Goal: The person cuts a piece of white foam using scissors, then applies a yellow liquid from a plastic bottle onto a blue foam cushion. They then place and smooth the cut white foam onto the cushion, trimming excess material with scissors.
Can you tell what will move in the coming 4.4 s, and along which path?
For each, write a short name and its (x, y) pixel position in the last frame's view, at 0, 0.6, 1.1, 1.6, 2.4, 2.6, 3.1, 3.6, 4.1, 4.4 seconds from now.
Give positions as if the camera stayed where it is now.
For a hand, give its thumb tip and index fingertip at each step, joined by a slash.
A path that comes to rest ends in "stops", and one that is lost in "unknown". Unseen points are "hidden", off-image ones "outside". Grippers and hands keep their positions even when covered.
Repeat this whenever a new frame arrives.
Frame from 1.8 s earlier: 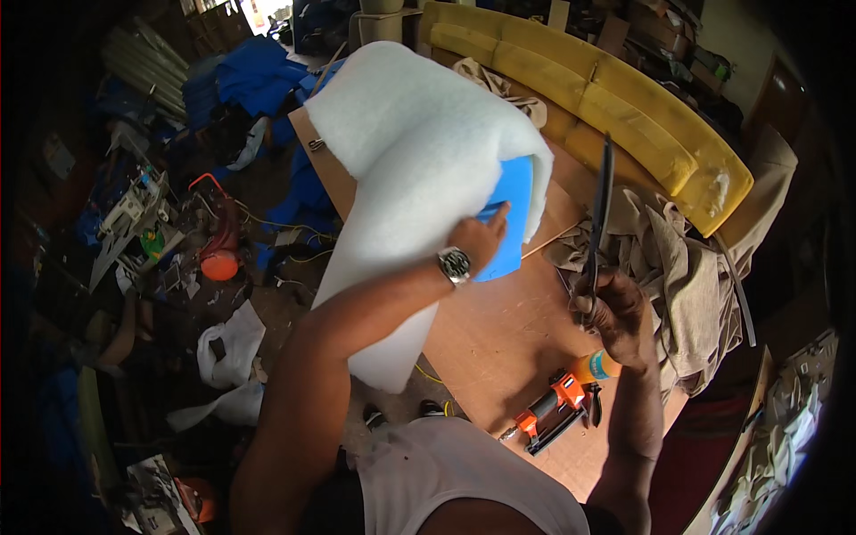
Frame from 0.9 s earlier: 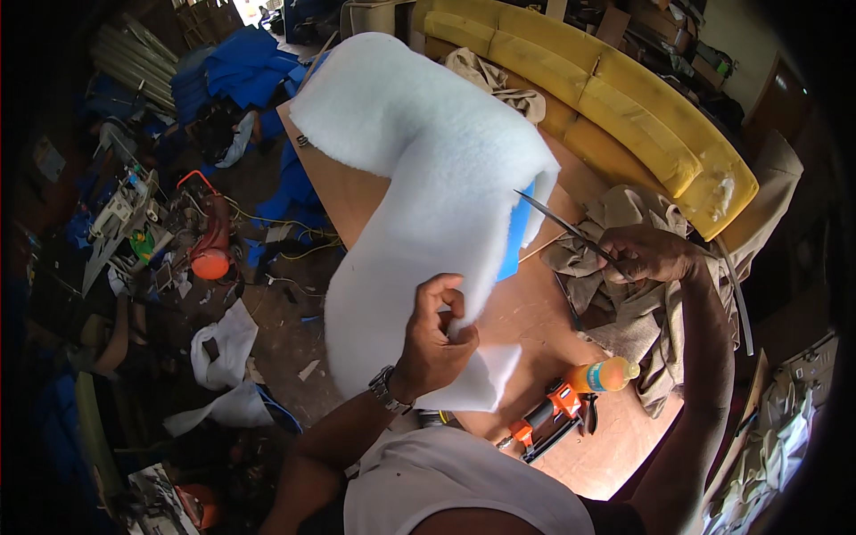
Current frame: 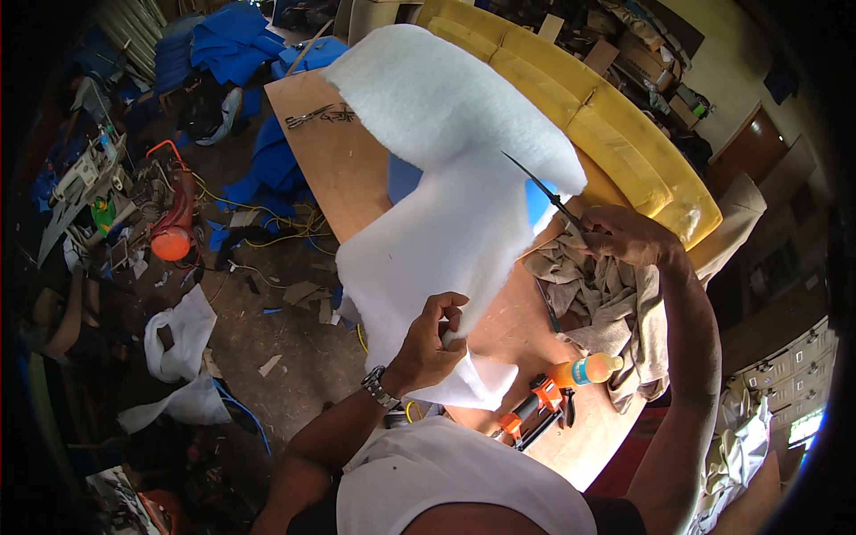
large black-handled scissors: (559, 205) (552, 200) (547, 192) (512, 157) (534, 173) (524, 205) (502, 194) (492, 180) (498, 166) (496, 174)
irregular white foam sheet: (428, 254) (426, 254) (418, 250) (407, 242) (424, 243) (422, 215) (439, 217) (435, 216) (444, 220) (419, 182)
left hand: (459, 341)/(461, 300) (446, 352)/(445, 314) (415, 357)/(415, 315) (377, 360)/(373, 318) (399, 198)/(380, 162) (419, 165)/(417, 143) (409, 216)/(384, 237) (404, 221)/(412, 233) (404, 240)/(418, 247) (387, 151)/(413, 148)
right hand: (590, 245)/(594, 244) (581, 237)/(585, 236) (573, 230)/(578, 232) (528, 194)/(552, 203) (553, 211)/(560, 208) (532, 235)/(545, 229) (502, 230)/(542, 243) (491, 215)/(520, 216) (503, 198)/(523, 196) (472, 212)/(521, 206)

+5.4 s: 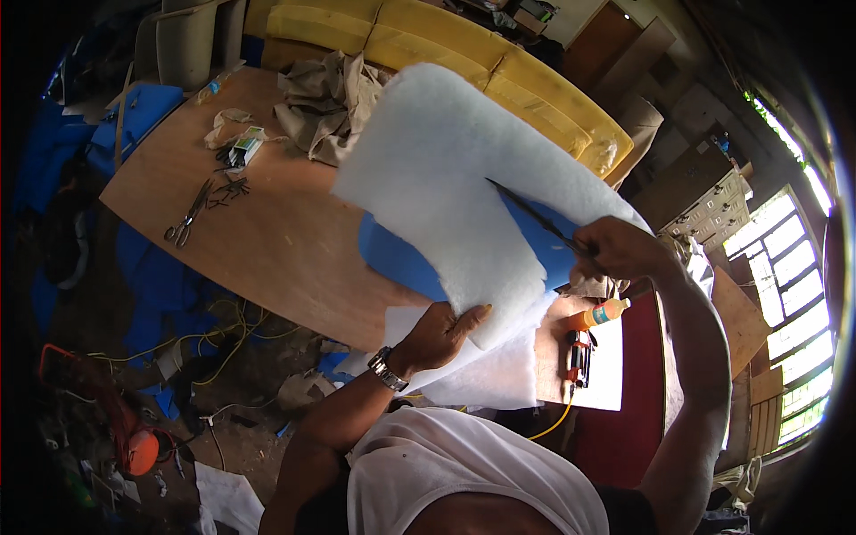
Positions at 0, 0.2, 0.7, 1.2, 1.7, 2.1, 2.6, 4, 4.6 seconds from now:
large black-handled scissors: (551, 227) (536, 218) (500, 194) (496, 186) (470, 178) (444, 165) (434, 370) (452, 468) (485, 428)
irregular white foam sheet: (481, 274) (481, 274) (461, 270) (446, 277) (420, 265) (377, 267) (303, 369) (217, 449) (172, 461)
left hand: (484, 314)/(490, 307) (473, 314)/(473, 325) (439, 326)/(450, 322) (415, 323)/(421, 330) (401, 337)/(409, 343) (382, 346)/(372, 370) (337, 405)/(341, 409) (176, 482)/(179, 491) (97, 478)/(103, 467)
right hand: (576, 273)/(588, 267) (552, 264)/(569, 255) (506, 235)/(544, 239) (511, 226)/(547, 237) (457, 207)/(506, 218) (417, 192)/(482, 213) (431, 406)/(445, 390) (440, 471)/(456, 468) (480, 431)/(480, 443)

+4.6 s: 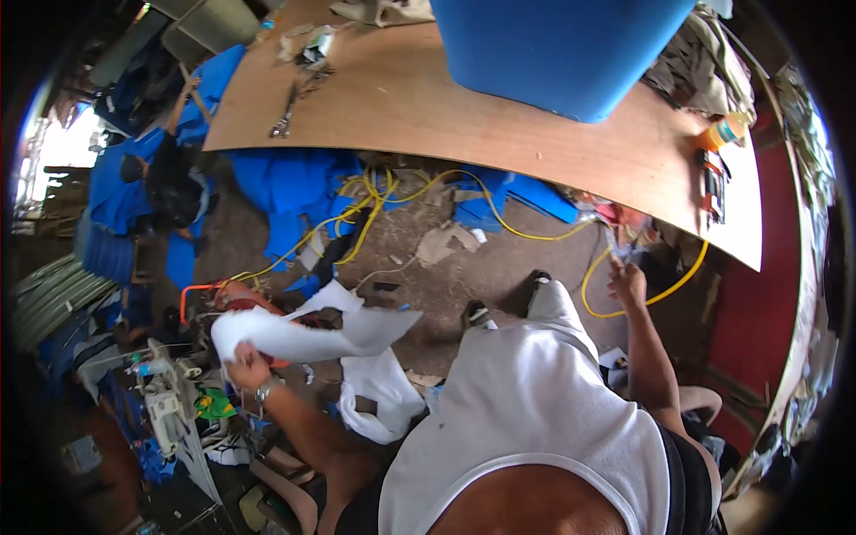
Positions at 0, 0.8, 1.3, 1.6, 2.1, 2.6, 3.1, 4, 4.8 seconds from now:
large black-handled scissors: (617, 253) (634, 229) (586, 251) (636, 206) (633, 182) (641, 178) stops
irregular white foam sheet: (310, 337) (257, 144) (386, 69) (405, 88) stops
left hand: (221, 360)/(231, 350) (150, 32)/(139, 41) outside unknown
right hand: (612, 259)/(613, 275) (612, 225)/(606, 243) (561, 243)/(570, 272) (611, 211)/(628, 231) (611, 192)/(617, 198) unknown

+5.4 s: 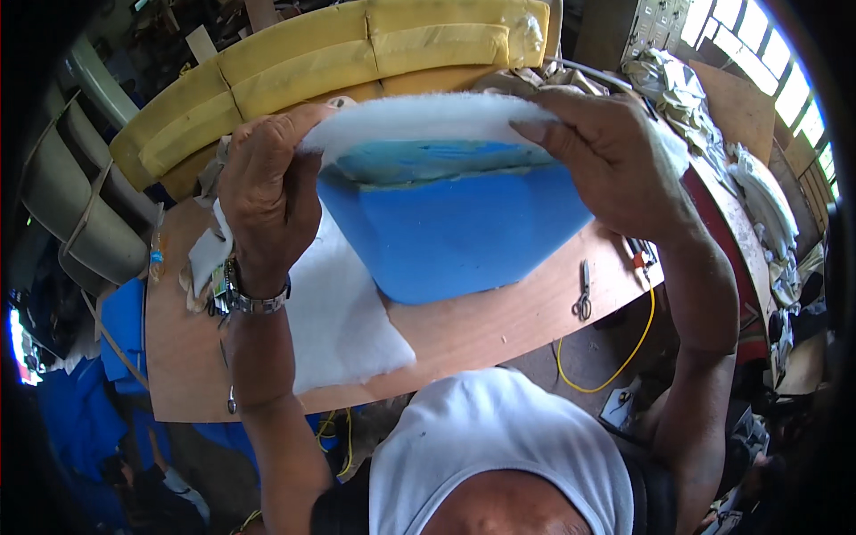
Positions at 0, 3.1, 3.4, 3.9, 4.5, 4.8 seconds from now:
large black-handled scissors: (584, 292) (584, 292) (584, 292) (593, 300) (620, 262) (622, 268)
blue foam cushion: (448, 221) (447, 192) (467, 202) (544, 268) stops
white foam padding strip: (435, 118) (475, 32) (492, 81) (582, 235) (583, 208) (577, 204)
left hand: (317, 156)/(325, 130) (388, 191)/(370, 107) (430, 189)/(419, 141) (513, 336)/(524, 291) (548, 353)/(542, 305) (532, 340)/(563, 338)
right hand: (535, 159)/(519, 132) (541, 362)/(535, 352) (554, 326)/(553, 314) (575, 324)/(581, 307) (597, 268)/(600, 261) (610, 208)/(633, 204)

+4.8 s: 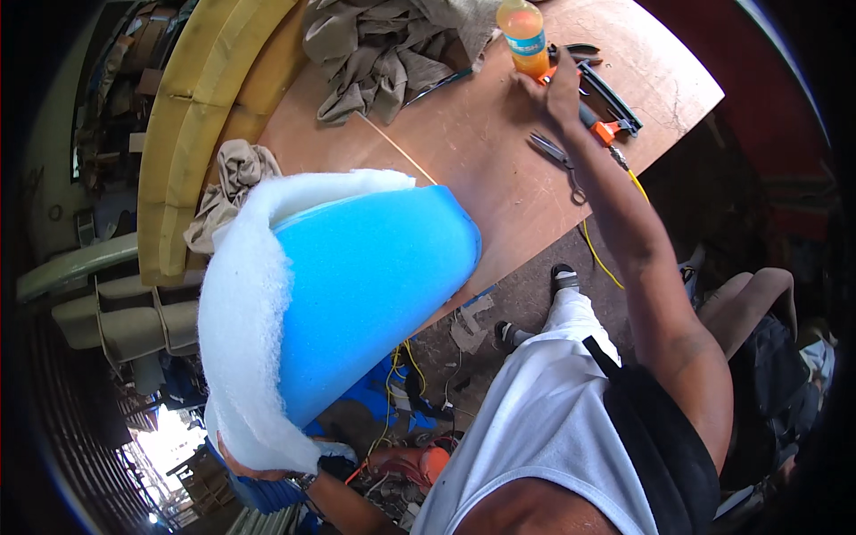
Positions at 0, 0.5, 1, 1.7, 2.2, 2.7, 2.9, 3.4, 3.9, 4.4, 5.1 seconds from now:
blue foam cushion: (364, 281) (362, 286) (338, 312) (338, 312) (338, 312) (342, 290) (342, 289) (339, 285) (335, 286) (330, 298) (314, 300)
white foam padding strip: (243, 314) (262, 344) (238, 353) (238, 353) (238, 353) (242, 318) (244, 328) (237, 330) (224, 335) (195, 333) (175, 330)
plastic bottle of yellow liquid: (526, 40) (532, 32) (520, 296) (459, 442) (640, 333) (576, 195) (563, 188) (524, 152) (331, 151) (352, 142) (426, 135)
left hand: (264, 420)/(222, 448) (256, 419)/(220, 455) (407, 400)/(349, 389) (436, 486)/(449, 463) outside/(182, 502) (194, 381)/(194, 329) (196, 388)/(195, 336) (193, 387)/(198, 336) (188, 380)/(203, 340) (183, 394)/(205, 357) (175, 413)/(189, 372)
right hand: (514, 77)/(554, 49) (513, 46)/(550, 7) (513, 339)/(516, 281) (472, 453)/(438, 486) (569, 399)/(598, 380) (540, 297)/(557, 221) (527, 287)/(534, 206) (503, 305)/(475, 168) (338, 267)/(321, 137) (376, 208)/(357, 114) (408, 189)/(403, 131)

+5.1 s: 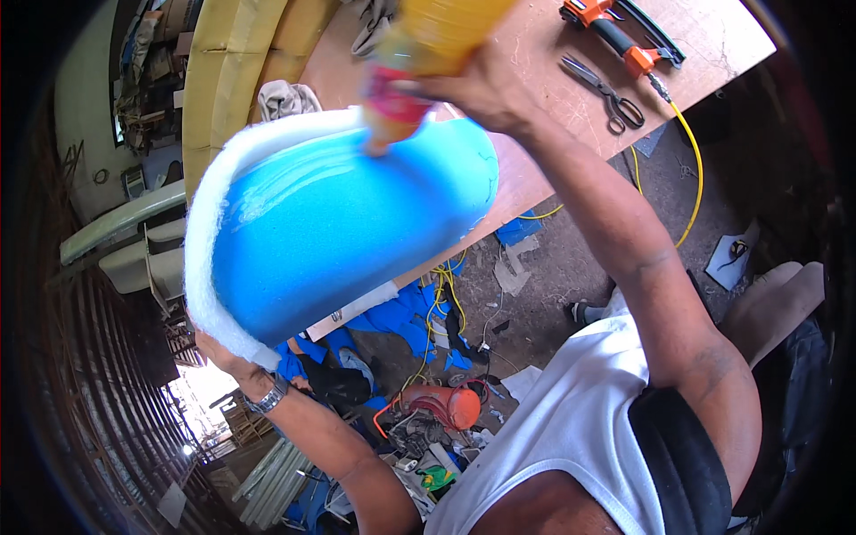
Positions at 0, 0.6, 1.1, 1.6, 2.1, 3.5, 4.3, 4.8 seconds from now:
irregular white foam sheet: (361, 306) (361, 306) (361, 306) (361, 306) (361, 306) (334, 226) (341, 252) (340, 265)
white foam padding strip: (201, 247) (176, 240) (170, 233) (243, 308) stops
plastic bottle of yellow liquid: (425, 47) (493, 65) (509, 67) (565, 152) (552, 235) (307, 375) (224, 334) (313, 235)
left hand: (185, 316)/(205, 281) (177, 324)/(192, 281) (178, 340)/(187, 292) (199, 411)/(174, 359) (350, 361)/(345, 345) (351, 287)/(347, 280) (354, 290)/(347, 283) (351, 294)/(344, 287)
right hand: (397, 94)/(394, 43) (460, 82)/(463, 58) (483, 85)/(495, 61) (544, 153)/(557, 141) (538, 222)/(555, 215) (313, 359)/(303, 364) (253, 325)/(233, 319) (329, 252)/(311, 231)

